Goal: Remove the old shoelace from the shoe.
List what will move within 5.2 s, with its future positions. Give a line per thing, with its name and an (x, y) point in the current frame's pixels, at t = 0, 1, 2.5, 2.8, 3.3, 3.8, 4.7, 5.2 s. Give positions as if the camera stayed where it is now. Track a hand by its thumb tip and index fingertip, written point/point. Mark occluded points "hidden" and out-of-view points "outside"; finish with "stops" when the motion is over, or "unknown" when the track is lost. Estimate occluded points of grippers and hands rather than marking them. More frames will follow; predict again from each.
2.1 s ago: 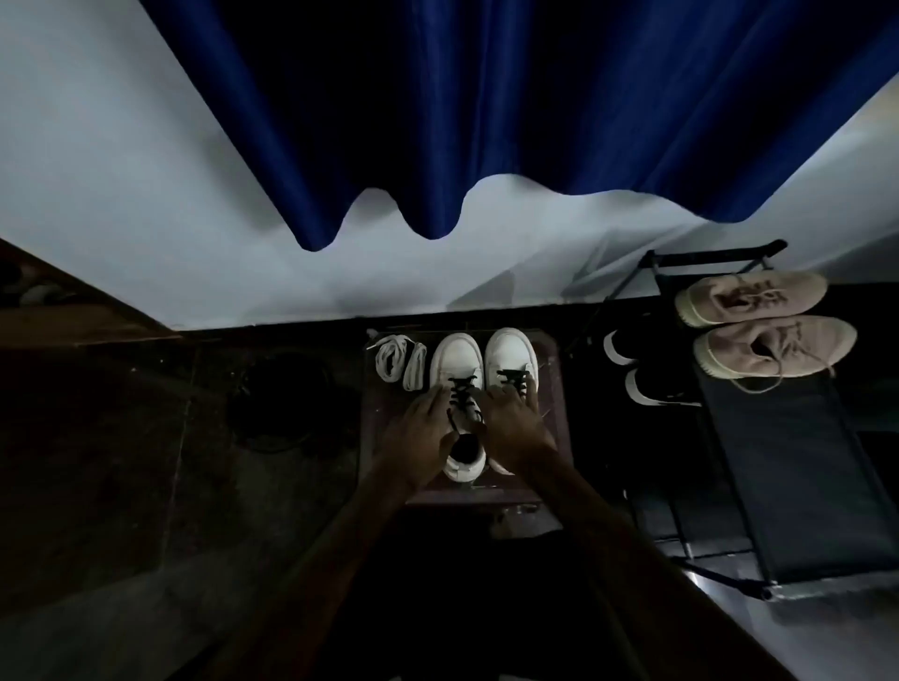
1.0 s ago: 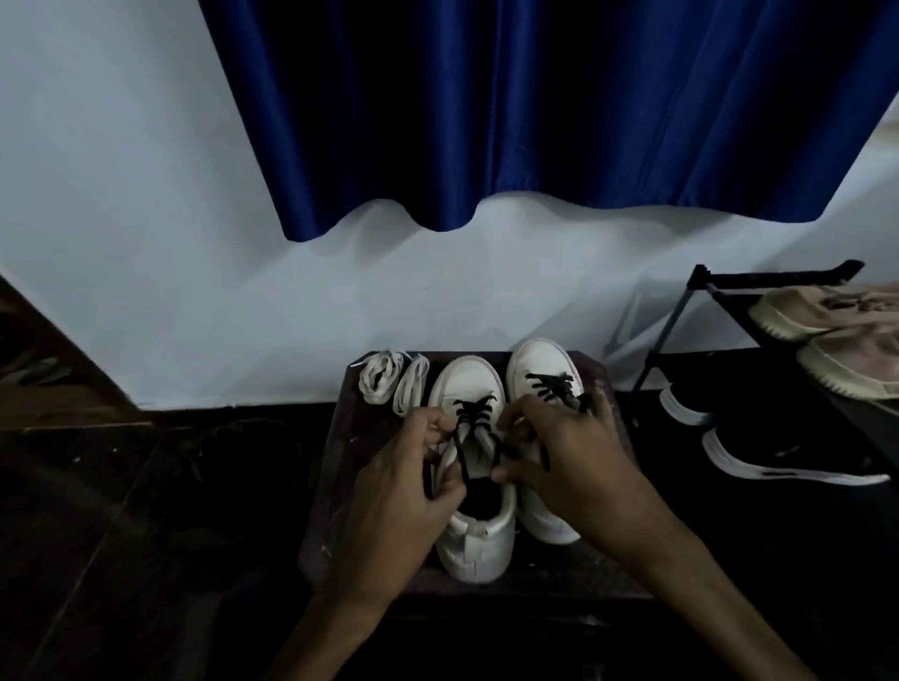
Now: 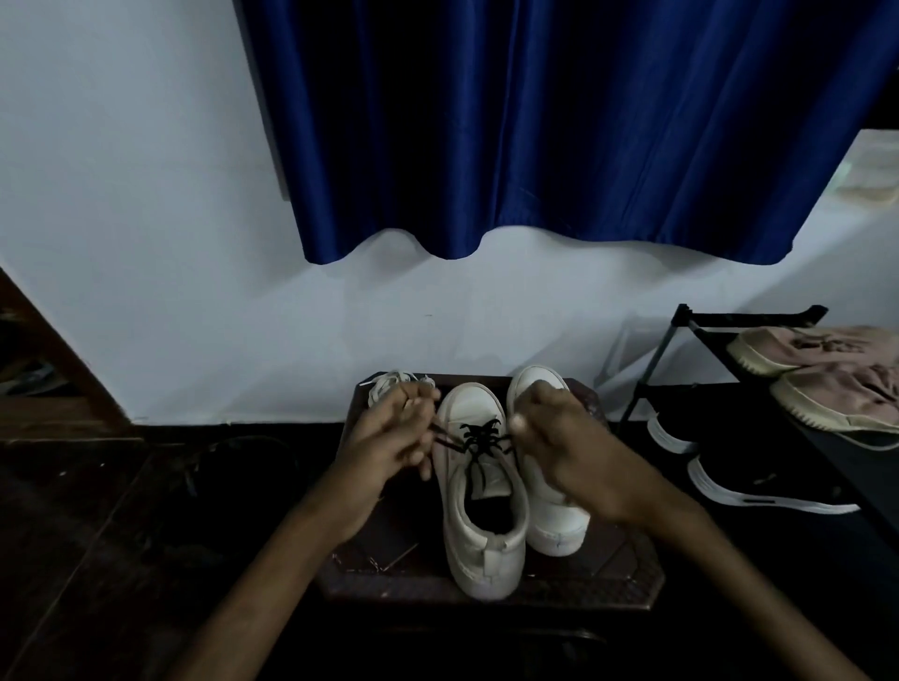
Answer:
left hand: (435, 411)/(442, 404) (468, 439)/(461, 425) (487, 434)/(475, 443) (475, 439)/(478, 439) (480, 457)/(468, 451) (455, 410)/(455, 396) (421, 458)/(414, 434) (472, 490)/(452, 497)
right hand: (497, 418)/(516, 451) (515, 411)/(526, 385) (498, 473)/(510, 441) (484, 468)/(505, 449) (495, 472)/(512, 464) (481, 488)/(512, 490) (495, 476)/(507, 464) (482, 473)/(490, 466)

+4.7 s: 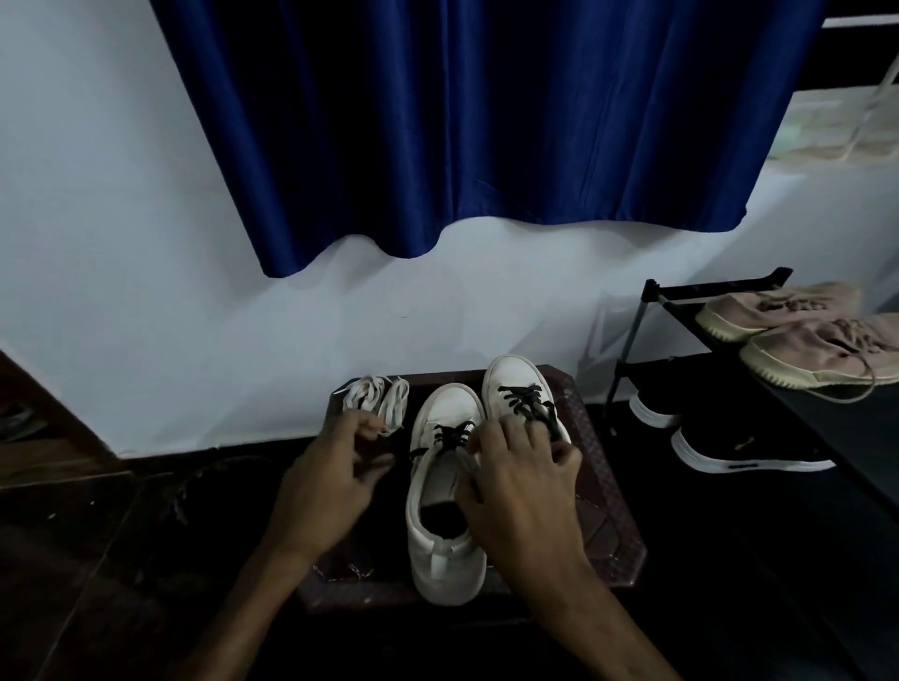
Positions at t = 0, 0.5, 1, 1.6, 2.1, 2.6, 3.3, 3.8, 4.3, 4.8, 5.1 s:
black shoelace: (445, 440) (443, 443) (439, 443) (443, 441) (438, 441) (431, 440) (438, 457) (431, 453) (458, 443) (459, 445) (445, 446)
left hand: (393, 460)/(383, 437) (442, 487)/(421, 496) (447, 491)/(421, 494) (442, 467)/(419, 473) (442, 478)/(419, 486) (445, 485)/(421, 490) (440, 496)/(427, 496) (443, 498)/(423, 499) (425, 505)/(443, 456) (431, 480)/(443, 467) (401, 440)/(404, 421)
right hand: (466, 470)/(476, 456) (453, 468)/(461, 460) (434, 458)/(462, 460) (437, 453)/(456, 447) (432, 473)/(440, 459) (418, 462)/(442, 448) (456, 452)/(461, 426) (466, 425)/(480, 439) (458, 374)/(458, 348) (435, 493)/(469, 492) (461, 488)/(475, 506)

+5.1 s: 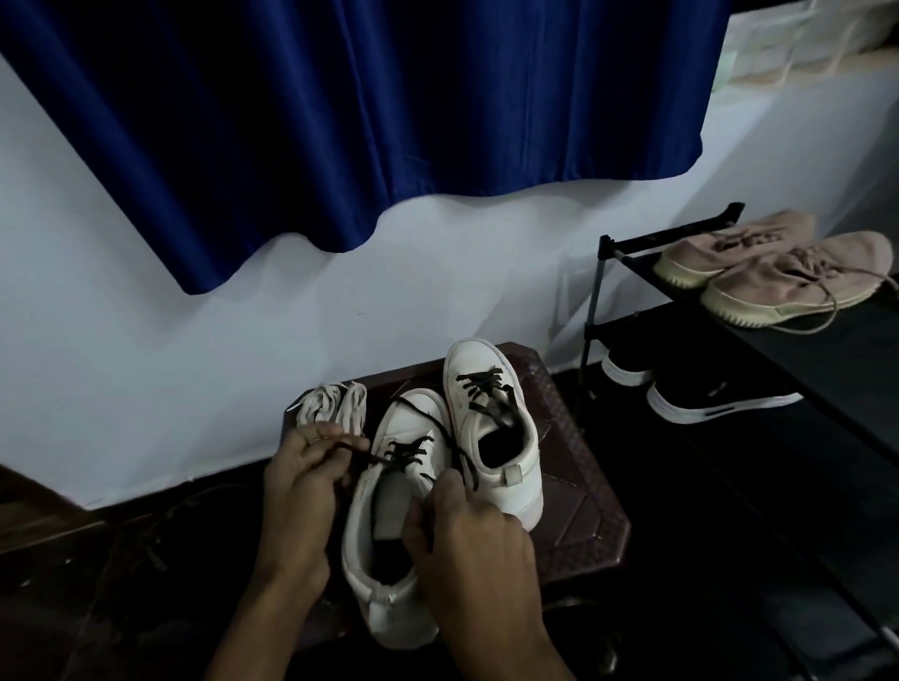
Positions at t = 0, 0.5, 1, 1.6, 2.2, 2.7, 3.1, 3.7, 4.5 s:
black shoelace: (403, 451) (402, 445) (418, 445) (414, 444) (417, 451) (386, 450) (387, 457) (373, 463) (371, 459)
left hand: (352, 453)/(351, 433) (344, 383)/(350, 405) (404, 472)/(419, 463) (362, 489)/(388, 462) (406, 489)/(414, 469) (258, 423)/(255, 429) (385, 486)/(365, 497) (404, 524)/(369, 517) (395, 516)/(385, 494)
right hand: (419, 497)/(440, 512) (429, 485)/(444, 510) (424, 490)/(443, 514) (431, 491)/(447, 514) (428, 487)/(450, 498) (424, 487)/(443, 514) (401, 497)/(407, 467) (394, 492)/(393, 485) (396, 476)/(391, 490)

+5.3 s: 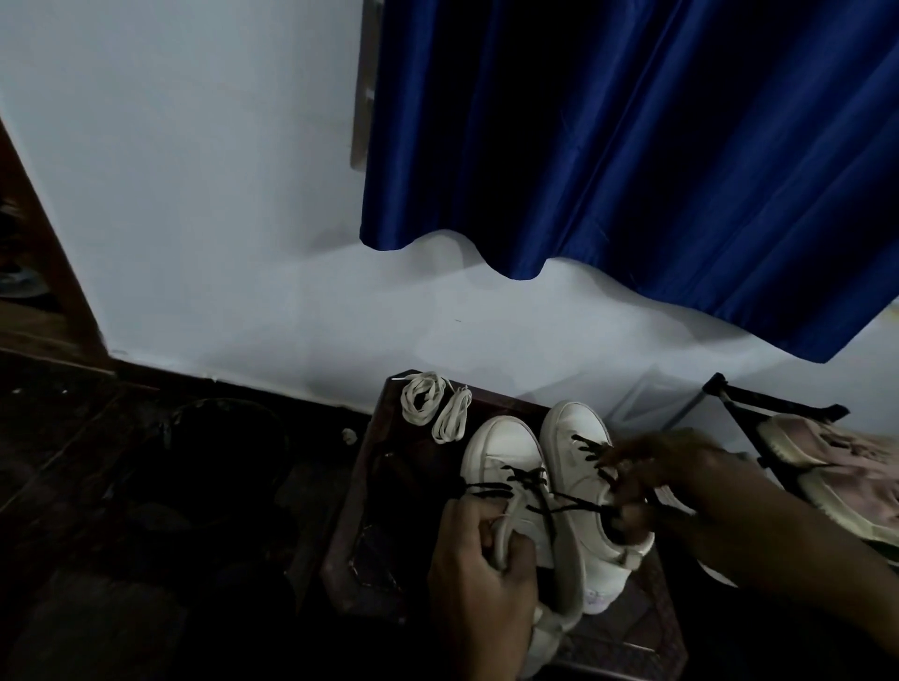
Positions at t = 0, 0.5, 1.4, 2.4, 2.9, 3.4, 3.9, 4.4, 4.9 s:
white sneaker: (520, 538) (518, 537) (517, 543) (523, 547) (488, 536) (484, 541) (464, 533) stops
black shoelace: (535, 490) (530, 489) (519, 480) (526, 484) (543, 496) (538, 508) (524, 491) (536, 501) (499, 471)
left hand: (525, 543)/(514, 522) (527, 542)/(512, 524) (431, 462)/(435, 477) (557, 547)/(528, 499) (478, 494)/(489, 467) (481, 498)/(516, 495) (491, 435)/(504, 428) (530, 490)/(503, 488) (468, 409)/(474, 402)
right hand: (598, 521)/(596, 523) (572, 538)/(577, 549) (544, 523)/(545, 531) (543, 552)/(543, 543) (576, 377)/(575, 381) (538, 473)/(515, 470) (531, 476)/(516, 471) stops

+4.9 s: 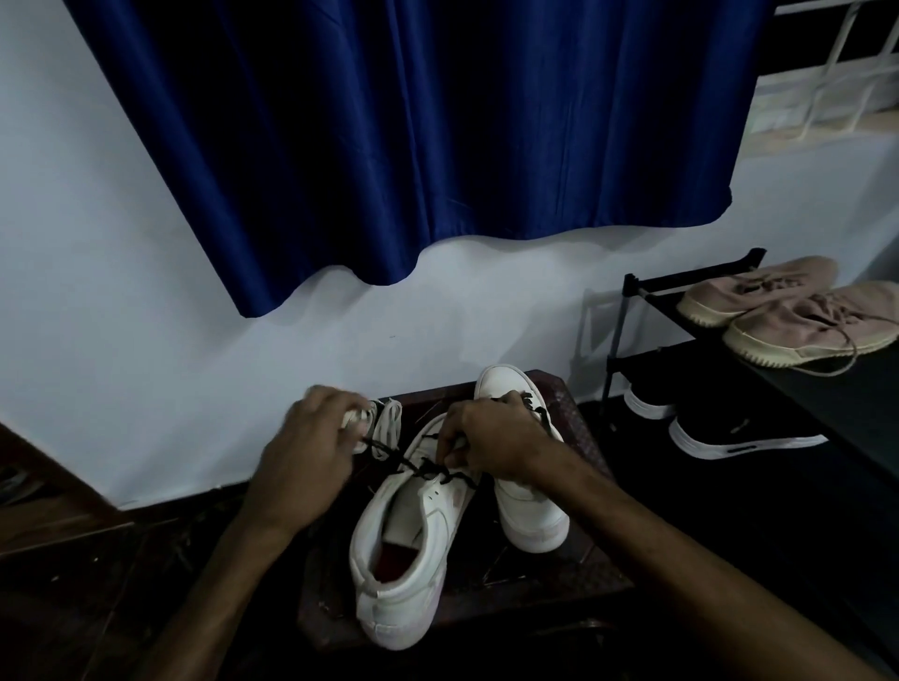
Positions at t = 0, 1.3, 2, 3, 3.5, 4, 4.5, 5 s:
black shoelace: (419, 465) (426, 466) (409, 467) (411, 474) (396, 475) (421, 476) (398, 479) (396, 480)
left hand: (363, 426)/(369, 417) (410, 443)/(422, 431) (357, 435)/(346, 439) (395, 495)/(380, 501) (395, 492)/(382, 500) (399, 491)/(383, 499) (407, 540)/(383, 523) (406, 535)/(380, 520)
right hand: (450, 457)/(436, 455) (444, 456)/(435, 453) (442, 458)/(437, 455) (441, 472)/(435, 476) (398, 485)/(415, 480) (462, 469)/(465, 468) (415, 486)/(420, 495) (398, 492)/(412, 479)

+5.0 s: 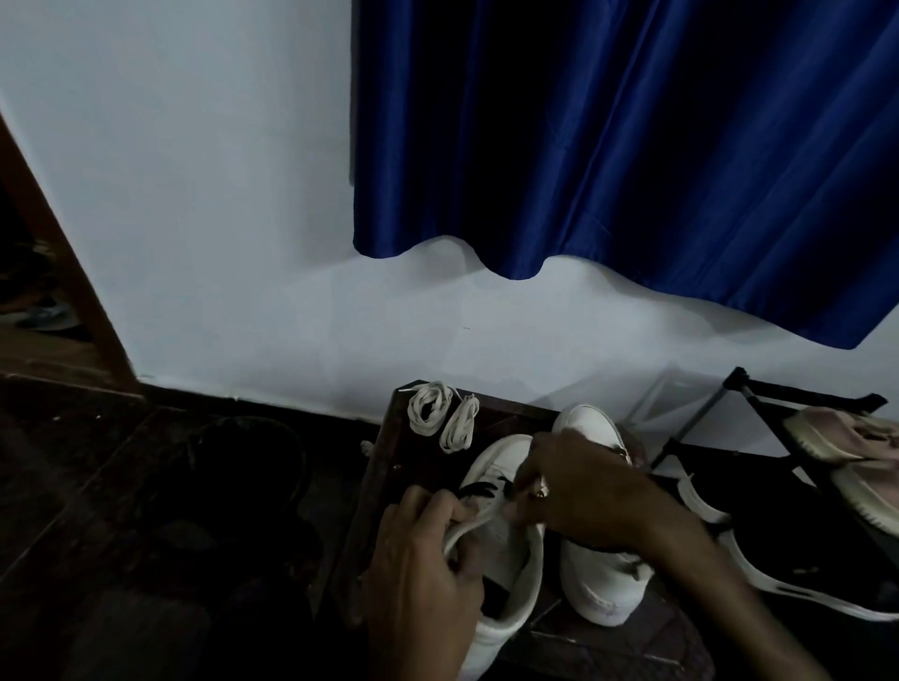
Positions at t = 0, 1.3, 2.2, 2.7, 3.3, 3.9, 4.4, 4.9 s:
white sneaker: (499, 556) (499, 553) (502, 558) (514, 573) (490, 558) stops
black shoelace: (489, 489) (513, 510) (550, 489) (540, 499) (521, 483) (551, 511) (511, 480) (499, 482)
left hand: (480, 550)/(471, 526) (478, 549)/(473, 529) (472, 542)/(471, 524) (524, 506)/(540, 487) (487, 445)/(489, 445) (544, 496)/(546, 493) (493, 422)/(488, 423) (416, 416)/(426, 402)
right hand: (492, 503)/(501, 494) (500, 495)/(514, 487) (568, 313)/(572, 315) (566, 468)/(548, 460) (554, 491)/(540, 483) (541, 494)/(536, 482) (539, 496)/(536, 482) (539, 472)/(531, 474)

